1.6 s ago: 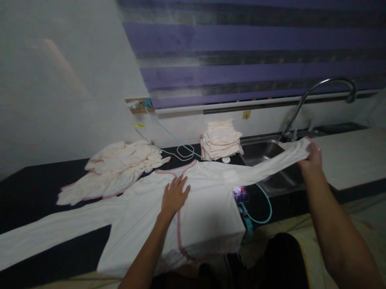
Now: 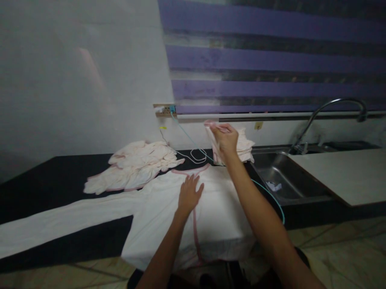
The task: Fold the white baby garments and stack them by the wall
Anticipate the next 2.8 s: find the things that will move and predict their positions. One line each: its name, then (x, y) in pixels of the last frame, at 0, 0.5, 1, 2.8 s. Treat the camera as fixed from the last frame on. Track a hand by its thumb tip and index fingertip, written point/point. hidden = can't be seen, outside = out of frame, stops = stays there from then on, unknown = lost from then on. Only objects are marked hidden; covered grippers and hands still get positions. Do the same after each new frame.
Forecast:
left hand: (202, 185)/(199, 178) (159, 185)/(175, 168) (157, 179)/(172, 169) (157, 201)/(154, 193)
right hand: (211, 126)/(217, 128) (161, 187)/(163, 171) (208, 180)/(212, 174) (210, 179)/(216, 173)

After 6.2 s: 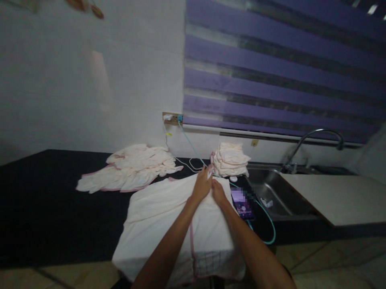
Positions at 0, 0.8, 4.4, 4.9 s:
left hand: (212, 175)/(212, 168) (166, 206)/(164, 195) unknown
right hand: (214, 183)/(207, 182) (223, 188)/(223, 179) unknown

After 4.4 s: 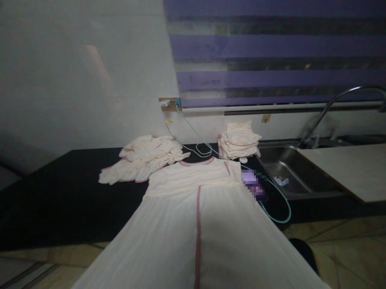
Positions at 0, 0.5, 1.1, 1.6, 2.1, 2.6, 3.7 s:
white long-sleeved garment with pink trim: hidden hidden (195, 200) (193, 201) (189, 208) (193, 207) (201, 207)

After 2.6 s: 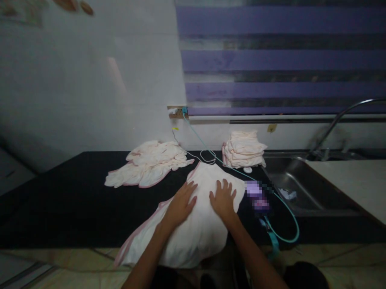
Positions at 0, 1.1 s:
white long-sleeved garment with pink trim: (194, 217) (202, 218)
left hand: (194, 201)/(196, 189) (196, 215)/(191, 203)

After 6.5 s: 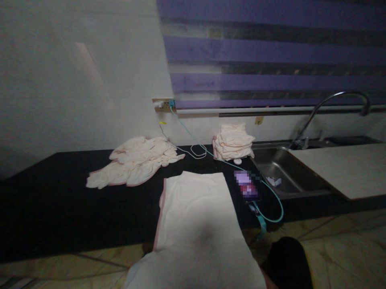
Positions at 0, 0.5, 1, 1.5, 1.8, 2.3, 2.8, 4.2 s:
white long-sleeved garment with pink trim: hidden (195, 216) (195, 201) (193, 199) (194, 201) (196, 207) (196, 219) (196, 225)

